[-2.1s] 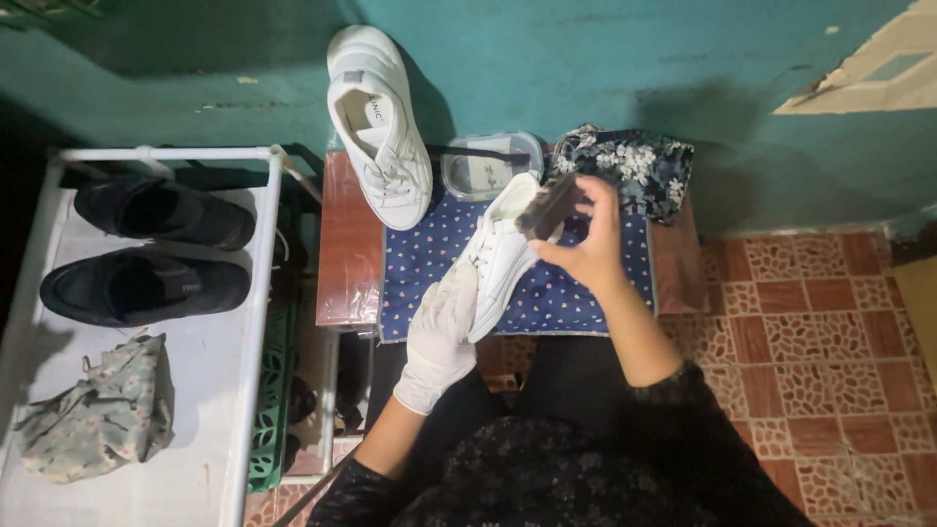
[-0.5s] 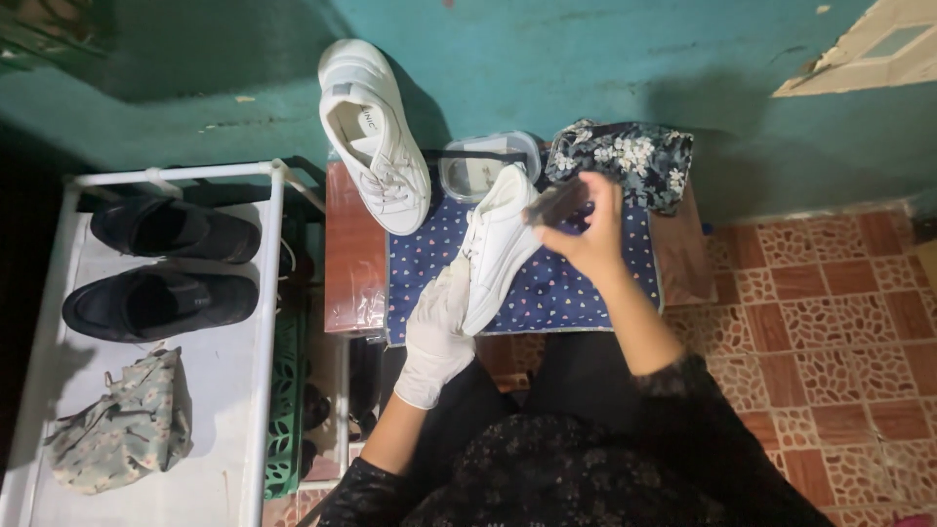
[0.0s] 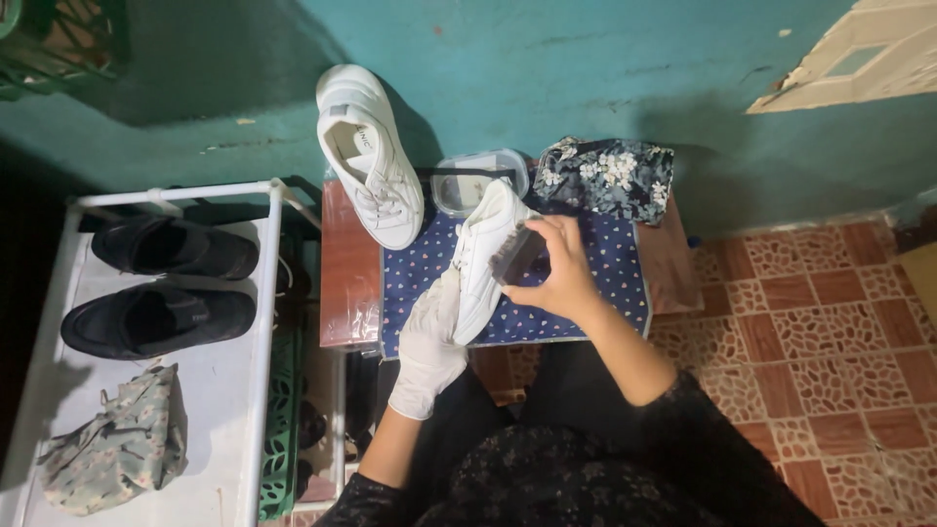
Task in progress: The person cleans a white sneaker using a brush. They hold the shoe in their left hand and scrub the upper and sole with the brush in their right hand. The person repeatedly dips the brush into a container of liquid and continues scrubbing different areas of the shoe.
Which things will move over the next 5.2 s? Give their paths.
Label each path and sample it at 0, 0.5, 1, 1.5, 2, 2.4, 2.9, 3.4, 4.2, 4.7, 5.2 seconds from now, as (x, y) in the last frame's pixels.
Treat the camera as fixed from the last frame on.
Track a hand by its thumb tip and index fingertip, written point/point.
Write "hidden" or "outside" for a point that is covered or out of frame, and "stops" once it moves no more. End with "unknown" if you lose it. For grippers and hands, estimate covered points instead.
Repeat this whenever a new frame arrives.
dark scrubbing brush: (517, 255) (540, 227) (523, 260) (510, 259) (530, 229) (506, 260) (520, 241) (499, 269) (522, 253) (503, 284) (526, 253)
right hand: (513, 280)/(538, 218) (515, 273)/(548, 212) (510, 290)/(538, 228) (502, 288)/(533, 225) (505, 275)/(545, 205) (495, 299)/(524, 225) (505, 287)/(535, 210) (488, 313)/(510, 237) (505, 293)/(540, 234) (498, 316)/(523, 247) (504, 295)/(533, 228)

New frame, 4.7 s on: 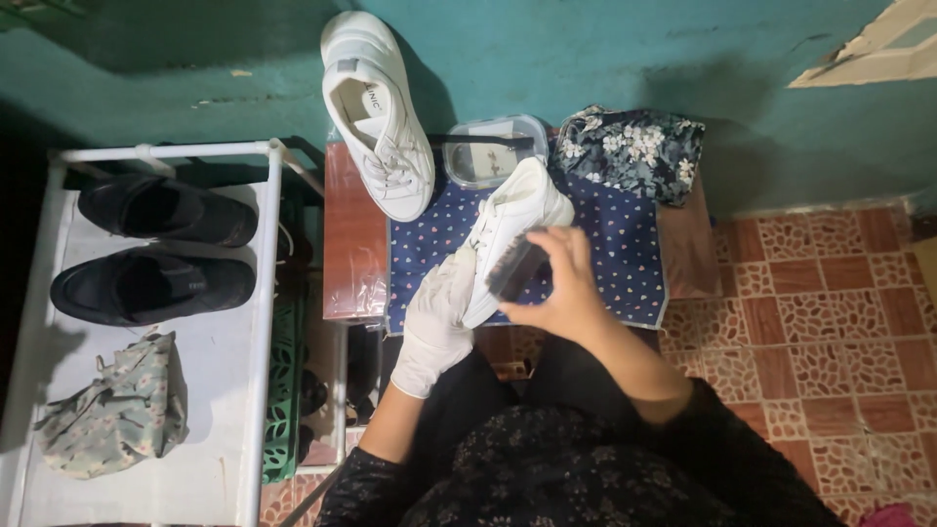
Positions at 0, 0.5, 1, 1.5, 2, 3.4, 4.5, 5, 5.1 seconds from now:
dark scrubbing brush: (517, 266) (543, 235) (531, 240) (513, 259) (550, 221) (513, 263) (530, 239) stops
right hand: (509, 299)/(540, 229) (517, 278)/(553, 209) (515, 279)/(550, 209) (506, 295)/(534, 228) (523, 268)/(562, 203) (502, 302)/(536, 224) (510, 291)/(550, 216) (515, 285)/(557, 213) (511, 289)/(550, 217)

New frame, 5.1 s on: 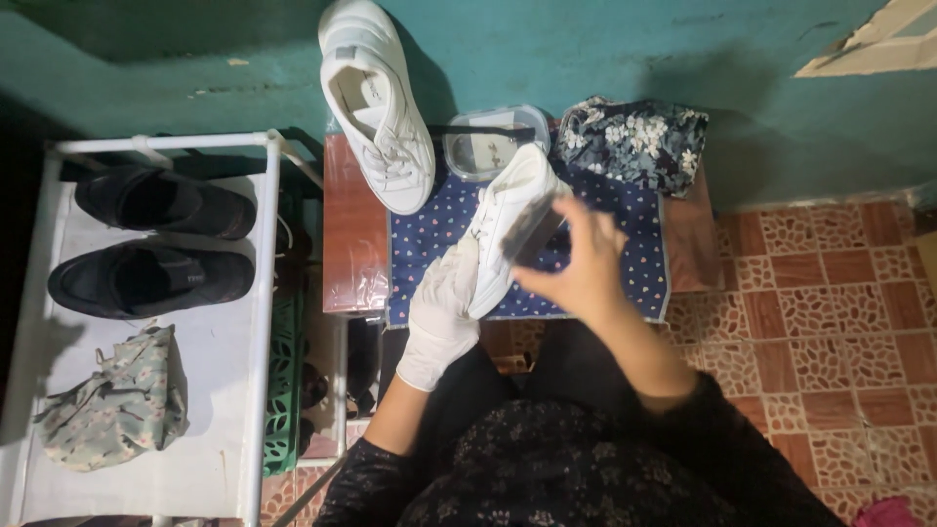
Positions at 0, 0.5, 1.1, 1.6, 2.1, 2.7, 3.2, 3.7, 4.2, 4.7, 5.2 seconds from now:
dark scrubbing brush: (533, 230) (529, 233) (531, 236) (532, 237) (522, 246) (516, 253) (536, 230) (581, 211) (522, 256) (547, 234) (538, 238)
right hand: (513, 280)/(552, 208) (512, 272)/(555, 213) (513, 275)/(542, 223) (511, 278)/(539, 228) (503, 283)/(530, 232) (504, 288)/(527, 238) (509, 276)/(534, 223) (556, 246)/(632, 205) (509, 290)/(552, 226) (520, 276)/(567, 220) (520, 286)/(566, 229)

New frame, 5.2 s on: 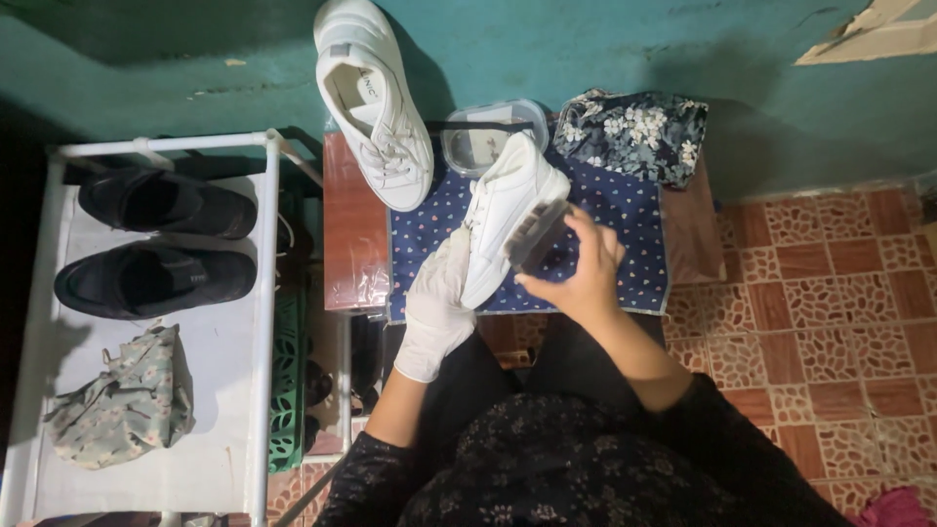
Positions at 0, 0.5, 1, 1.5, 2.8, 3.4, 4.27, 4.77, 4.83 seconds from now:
dark scrubbing brush: (536, 234) (551, 223) (556, 217) (575, 195) (579, 203) (544, 215) (623, 190) (640, 196) (642, 195)
left hand: (459, 298)/(463, 230) (462, 299)/(463, 233) (466, 296)/(463, 234) (467, 294)/(465, 235) (469, 286)/(468, 236) (480, 289)/(487, 252) (474, 243)/(466, 213) (469, 251)/(463, 224) (469, 250)/(463, 221)
right hand: (519, 283)/(563, 225) (531, 261)/(580, 204) (539, 255)/(587, 198) (551, 239)/(607, 183) (556, 245)/(620, 185) (520, 256)/(576, 194) (608, 220)/(694, 178) (615, 230)/(704, 189) (617, 228)/(706, 189)

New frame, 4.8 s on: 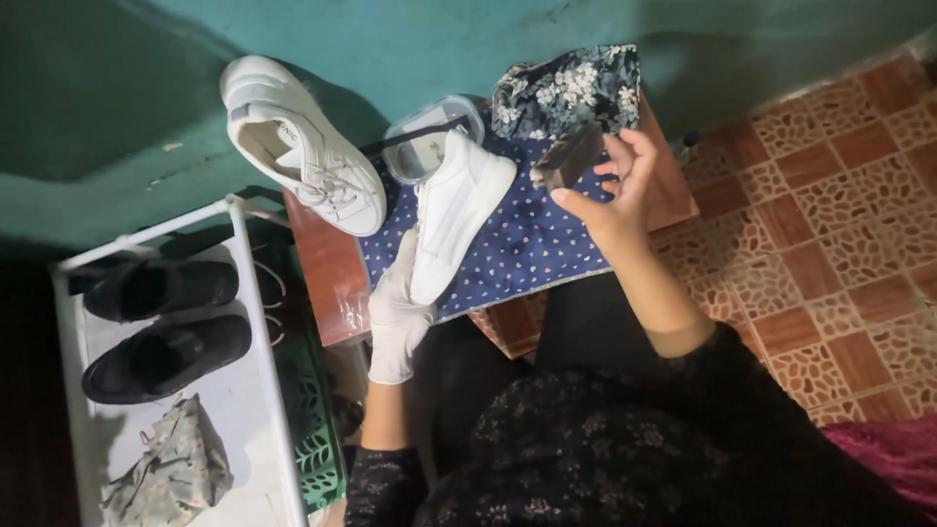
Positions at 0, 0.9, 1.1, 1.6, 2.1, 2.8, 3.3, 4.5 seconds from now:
white sneaker: (455, 214) (461, 235) (458, 234) (462, 238) (465, 236) (465, 238) (471, 234) (473, 232)
dark scrubbing brush: (568, 157) (489, 223) (481, 240) (492, 209) (502, 199) (495, 210) (519, 179) (518, 199)
left hand: (422, 257)/(412, 230) (447, 287)/(453, 258) (446, 288)/(454, 261) (453, 294)/(460, 264) (460, 301)/(462, 266) (461, 297)/(464, 266) (462, 310)/(466, 264) (462, 304)/(468, 266)
right hand: (554, 195)/(628, 132) (483, 266)/(501, 197) (472, 265)/(484, 207) (475, 251)/(494, 186) (491, 246)/(513, 171) (484, 247)/(509, 174) (498, 224)/(529, 161) (508, 241)/(545, 176)

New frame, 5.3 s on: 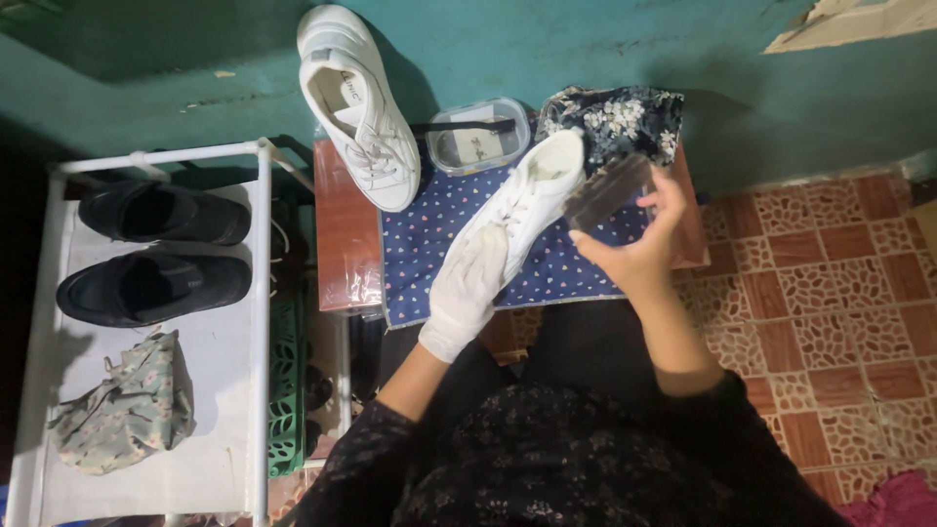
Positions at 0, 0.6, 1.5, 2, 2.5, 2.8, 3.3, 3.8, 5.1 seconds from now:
white sneaker: (521, 209) (531, 218) (526, 217) (530, 218) (530, 221) (529, 217) (528, 217) (533, 215) (509, 231)
dark scrubbing brush: (608, 193) (563, 225) (546, 233) (530, 266) (612, 197) (563, 227) (541, 233) (528, 279) (485, 122)
left hand: (486, 264)/(498, 236) (511, 302)/(472, 218) (513, 303)/(455, 221) (511, 298)/(454, 223) (511, 300)/(456, 223) (513, 301)/(458, 221) (514, 301)/(459, 221) (502, 288)/(499, 234) (469, 300)/(462, 248)
right hand: (576, 233)/(663, 174) (537, 265)/(578, 214) (513, 273)/(536, 224) (518, 298)/(529, 247) (568, 231)/(652, 177) (541, 268)/(578, 217) (528, 261)/(564, 204) (542, 324)/(562, 220) (459, 154)/(497, 85)

